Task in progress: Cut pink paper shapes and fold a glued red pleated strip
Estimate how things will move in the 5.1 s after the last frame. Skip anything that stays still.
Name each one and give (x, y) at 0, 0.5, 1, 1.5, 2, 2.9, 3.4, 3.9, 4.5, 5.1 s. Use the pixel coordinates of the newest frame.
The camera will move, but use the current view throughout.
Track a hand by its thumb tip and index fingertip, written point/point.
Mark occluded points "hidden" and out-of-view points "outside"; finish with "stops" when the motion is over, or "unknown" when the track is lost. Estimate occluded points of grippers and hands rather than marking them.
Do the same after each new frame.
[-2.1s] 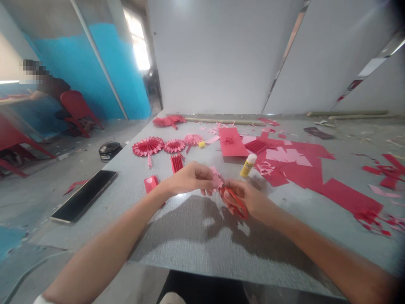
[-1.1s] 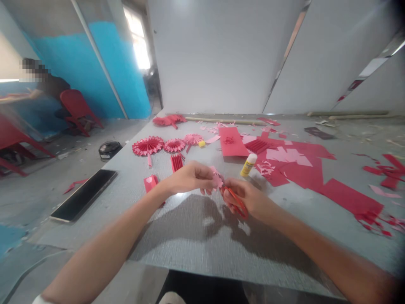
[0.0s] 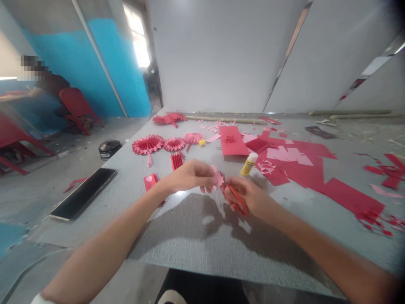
left hand: (221, 182)/(217, 187) (220, 181)/(216, 186) (219, 181)/(215, 185) (218, 180)/(214, 183) (217, 178)/(213, 183) (216, 178)/(213, 182) (217, 176)/(213, 180) (219, 177)/(214, 182) (217, 177)/(212, 182) (214, 184)/(209, 189)
right hand: (220, 190)/(228, 195) (222, 189)/(228, 195) (222, 189)/(227, 195) (223, 187)/(226, 195) (222, 189)/(226, 195) (222, 189)/(226, 195) (221, 190)/(226, 194) (223, 188)/(226, 194) (221, 192)/(225, 196) (219, 201)/(227, 203)

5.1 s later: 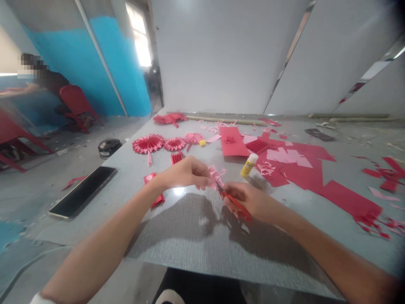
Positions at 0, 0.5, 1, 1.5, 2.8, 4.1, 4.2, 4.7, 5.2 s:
left hand: (214, 184)/(209, 189) (215, 186)/(209, 191) (221, 186)/(217, 192) (224, 182)/(220, 190) (222, 181)/(219, 189) (217, 181)/(216, 187) (216, 182)/(215, 187) (215, 185)/(212, 190) (214, 187)/(210, 193)
right hand: (219, 201)/(227, 203) (220, 201)/(228, 204) (223, 191)/(225, 196) (222, 190)/(224, 195) (222, 191)/(225, 195) (223, 189)/(226, 197) (222, 191)/(226, 198) (221, 196)/(225, 200) (220, 202)/(225, 203)

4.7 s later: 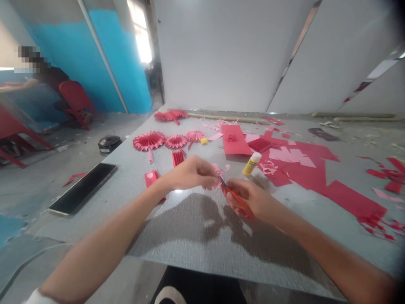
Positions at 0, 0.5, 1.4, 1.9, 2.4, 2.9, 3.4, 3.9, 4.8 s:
red-handled scissors: (235, 197) (235, 201) (234, 200) (246, 183) (248, 190) hidden hidden hidden hidden
small pink paper piece: (217, 176) (216, 176) (216, 177) (217, 177) (218, 180) (223, 182) (225, 182) (225, 182) (220, 208)
left hand: (217, 183)/(214, 189) (216, 186)/(212, 191) (216, 186)/(213, 192) (218, 184)/(215, 189) (222, 179)/(223, 179) (232, 183)/(227, 182) (229, 185)/(229, 183) (232, 184)/(229, 181) (189, 144)/(189, 147)
right hand: (223, 195)/(227, 199) (222, 201)/(227, 202) (222, 198)/(228, 202) (237, 175)/(240, 185) (251, 196)/(251, 195) (232, 183)/(230, 175) (232, 178)/(231, 184) (229, 181)/(230, 186) (224, 207)/(232, 216)

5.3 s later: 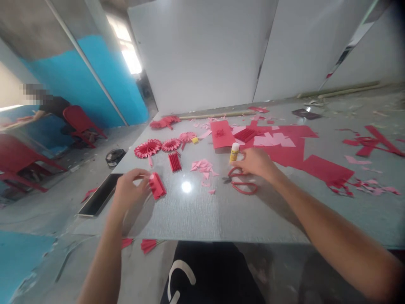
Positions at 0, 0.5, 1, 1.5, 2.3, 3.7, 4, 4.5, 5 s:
yellow glue stick: (234, 154) (229, 147) (253, 138) (220, 172) (213, 180) (203, 185) stops
folded red paper strip: (157, 186) (162, 191) (197, 200) (195, 196) stops
left hand: (149, 176)/(150, 175) (160, 198)/(167, 194) (194, 207)/(197, 211) (189, 197)/(196, 205) (194, 200)/(194, 200) (200, 200)/(192, 198) (197, 200)/(193, 199) stops
right hand: (231, 164)/(238, 164) (229, 149)/(231, 152) (260, 122)/(261, 133) (218, 174)/(216, 174) (210, 183)/(205, 180) (196, 192)/(201, 195) (197, 194)/(201, 196) (202, 191)/(207, 194) (198, 192)/(201, 193)

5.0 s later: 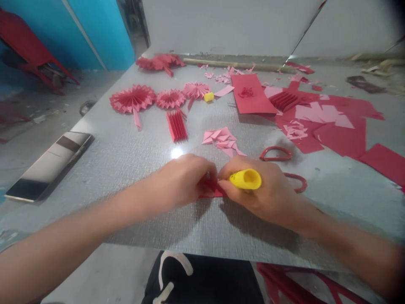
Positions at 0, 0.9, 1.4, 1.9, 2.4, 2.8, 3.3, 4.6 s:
yellow glue stick: (243, 180) (241, 175) (243, 169) (240, 170) (263, 160) (241, 183) (304, 137) (264, 134)
folded red paper strip: (211, 189) (211, 189) (216, 188) (212, 189) (218, 188) (211, 189) (219, 188) (220, 188)
right hand: (221, 183)/(225, 186) (217, 179)/(225, 186) (228, 171)/(242, 181) (220, 174)/(227, 181) (239, 163)/(249, 174) (221, 184)/(230, 191) (277, 133)/(278, 141) (267, 138)/(293, 119)

